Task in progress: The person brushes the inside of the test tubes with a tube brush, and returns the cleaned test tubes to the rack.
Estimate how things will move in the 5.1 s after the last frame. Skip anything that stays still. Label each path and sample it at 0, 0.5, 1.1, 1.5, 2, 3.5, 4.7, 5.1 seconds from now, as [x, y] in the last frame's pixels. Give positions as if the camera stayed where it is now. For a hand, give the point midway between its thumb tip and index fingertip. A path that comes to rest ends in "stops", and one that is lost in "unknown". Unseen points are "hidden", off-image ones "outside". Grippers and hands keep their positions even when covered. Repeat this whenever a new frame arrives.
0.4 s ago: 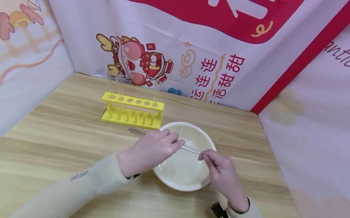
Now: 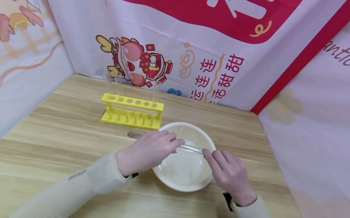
wire tube brush: [173, 145] [176, 144] [176, 141] [178, 142] [182, 144] [199, 151] [204, 153] [203, 154]
clear glass test tube: [165, 143] [168, 142] [167, 139] [166, 139] [162, 138] [157, 137] stops
left hand: [176, 146] [175, 145] [173, 143] [173, 142] [169, 141] [163, 140] stops
right hand: [204, 151] [212, 149] [214, 149] [216, 153] [219, 156] [233, 162] [238, 166] [235, 166]

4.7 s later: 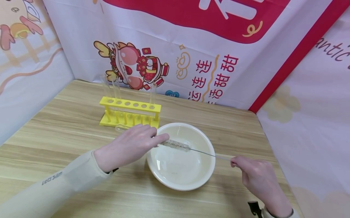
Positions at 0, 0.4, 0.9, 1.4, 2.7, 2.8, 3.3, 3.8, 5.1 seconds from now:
wire tube brush: [199, 151] [198, 153] [197, 151] [180, 147] [171, 147] [172, 146] [183, 148] [188, 149] [198, 152]
clear glass test tube: [153, 138] [152, 138] [152, 138] [162, 141] [164, 144] [165, 144] [157, 140] [155, 139] [151, 138]
left hand: [158, 141] [158, 141] [159, 139] [171, 144] [172, 147] [172, 147] [164, 142] [163, 142] [158, 141]
right hand: [232, 163] [230, 163] [231, 164] [218, 163] [210, 152] [212, 151] [220, 150] [224, 155] [238, 160]

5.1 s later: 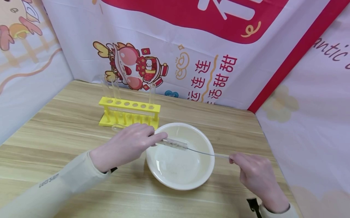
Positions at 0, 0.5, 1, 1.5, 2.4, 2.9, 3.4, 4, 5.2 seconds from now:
wire tube brush: [197, 151] [198, 153] [199, 155] [197, 156] [184, 156] [170, 150] [165, 147] [164, 150] [177, 145]
clear glass test tube: [150, 137] [150, 138] [151, 139] [150, 140] [155, 144] [159, 144] [160, 145] [159, 148] [152, 138]
left hand: [157, 140] [157, 140] [158, 142] [157, 141] [162, 146] [167, 147] [168, 145] [169, 151] [158, 143]
right hand: [236, 160] [237, 160] [239, 164] [237, 165] [224, 165] [209, 162] [204, 159] [203, 154] [211, 151]

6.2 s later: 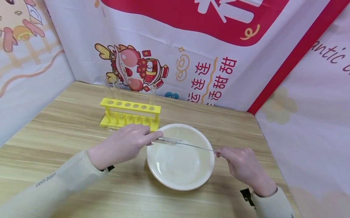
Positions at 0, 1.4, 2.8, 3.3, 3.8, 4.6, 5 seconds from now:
wire tube brush: [185, 144] [193, 147] [212, 155] [211, 154] [209, 154] [203, 156] [199, 157]
clear glass test tube: [145, 136] [147, 137] [127, 99] [131, 86] [133, 90] [134, 102] [134, 101]
left hand: [153, 140] [153, 141] [138, 105] [133, 81] [135, 88] [135, 97] [131, 97]
right hand: [219, 154] [224, 157] [243, 165] [240, 166] [237, 167] [230, 165] [223, 164]

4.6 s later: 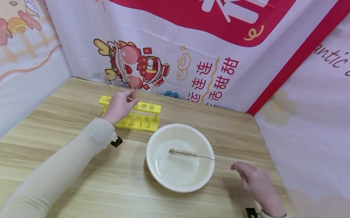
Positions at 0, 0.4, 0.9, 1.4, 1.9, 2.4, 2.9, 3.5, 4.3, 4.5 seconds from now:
wire tube brush: [204, 157] [199, 159] [195, 159] [206, 149] [208, 147] [210, 145] [207, 149] [204, 151] [204, 149] [202, 146]
clear glass test tube: [152, 106] [152, 106] [152, 106] [152, 104] [156, 86] [145, 119] [135, 128] [135, 128] [138, 131] [141, 130]
left hand: [136, 96] [131, 96] [149, 96] [154, 97] [161, 83] [157, 120] [147, 132] [147, 132] [150, 134] [153, 134]
right hand: [231, 167] [223, 167] [220, 166] [233, 167] [235, 166] [237, 165] [237, 167] [235, 171] [236, 165] [235, 160]

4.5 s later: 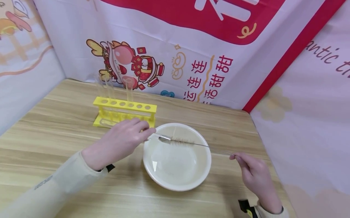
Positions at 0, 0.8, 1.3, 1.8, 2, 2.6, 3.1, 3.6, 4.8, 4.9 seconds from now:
wire tube brush: [198, 145] [188, 140] [182, 141] [168, 144] [165, 144] [165, 146] [169, 140] [168, 141] [176, 140] [176, 139]
clear glass test tube: [136, 131] [143, 129] [145, 131] [157, 141] [160, 143] [160, 145] [163, 138] [160, 138] [154, 133] [154, 133]
left hand: [148, 134] [155, 133] [161, 135] [171, 143] [173, 144] [174, 148] [169, 142] [167, 142] [159, 134] [159, 134]
right hand: [231, 158] [220, 155] [215, 156] [200, 158] [197, 158] [197, 156] [201, 153] [200, 156] [207, 152] [208, 152]

